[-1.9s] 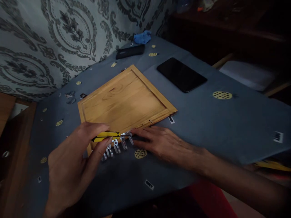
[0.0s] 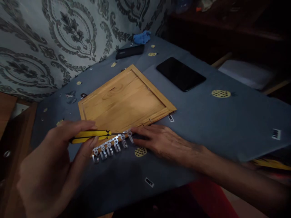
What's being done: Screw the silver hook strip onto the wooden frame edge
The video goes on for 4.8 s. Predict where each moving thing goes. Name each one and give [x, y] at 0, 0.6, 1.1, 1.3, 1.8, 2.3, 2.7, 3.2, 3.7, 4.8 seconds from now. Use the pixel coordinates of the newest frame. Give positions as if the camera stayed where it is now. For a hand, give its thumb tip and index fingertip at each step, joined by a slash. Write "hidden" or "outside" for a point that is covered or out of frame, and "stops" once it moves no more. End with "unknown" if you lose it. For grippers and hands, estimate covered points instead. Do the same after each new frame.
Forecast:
yellow and black screwdriver: [95, 134] [111, 133] [116, 137] [116, 138] [114, 138] [112, 135] [111, 132] [115, 137] [109, 131] [108, 131]
left hand: [93, 138]/[94, 125] [108, 135]/[112, 127] [117, 137]/[121, 131] [115, 135]/[120, 129] [114, 140]/[123, 132] unknown

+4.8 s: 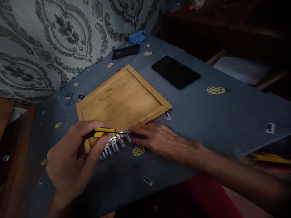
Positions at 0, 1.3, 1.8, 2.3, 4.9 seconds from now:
yellow and black screwdriver: [104, 131] [110, 134] [106, 134] [109, 134] hidden
left hand: [104, 134]/[104, 124] [109, 136]/[114, 127] [105, 138]/[105, 125] [112, 133]/[110, 126] unknown

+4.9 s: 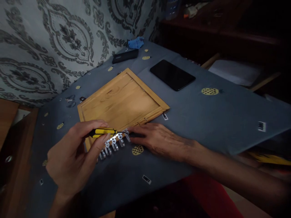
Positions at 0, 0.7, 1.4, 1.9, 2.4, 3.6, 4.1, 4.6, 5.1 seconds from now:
yellow and black screwdriver: hidden [107, 130] [105, 125] [110, 128] [106, 127] [100, 127] [102, 127] stops

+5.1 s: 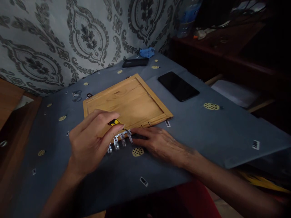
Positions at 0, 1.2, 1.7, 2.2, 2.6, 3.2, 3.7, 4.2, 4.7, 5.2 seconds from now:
yellow and black screwdriver: [116, 122] [114, 121] [119, 126] [119, 123] [119, 122] [119, 122] [120, 124] [116, 122] [109, 121] [114, 122]
left hand: [119, 121]/[121, 116] [114, 121]/[117, 115] [120, 126]/[124, 121] [120, 124]/[125, 120] [119, 123]/[125, 118] [121, 122]/[124, 119] [122, 124]/[127, 118] [117, 122]/[121, 115] [109, 118]/[110, 114] [116, 121]/[116, 117]

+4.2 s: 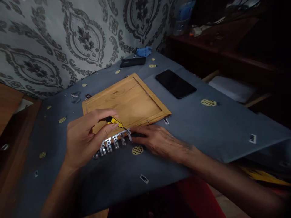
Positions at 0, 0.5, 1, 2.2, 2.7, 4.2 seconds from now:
yellow and black screwdriver: [114, 121] [107, 120] [112, 121] [117, 119] [117, 119] [114, 123]
left hand: [115, 122]/[119, 114] [107, 118]/[107, 113] [114, 120]/[114, 116] [119, 119]/[123, 115] [120, 118]/[124, 113] [115, 122]/[119, 117]

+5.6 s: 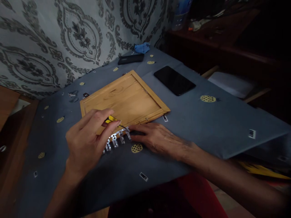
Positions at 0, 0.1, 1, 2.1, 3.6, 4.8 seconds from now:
yellow and black screwdriver: [111, 120] [112, 120] [118, 121] [110, 121] [116, 118] [118, 119]
left hand: [116, 119]/[118, 113] [116, 118]/[118, 113] [117, 122]/[127, 118] [113, 121]/[115, 115] [117, 119]/[120, 112] [117, 120]/[126, 113]

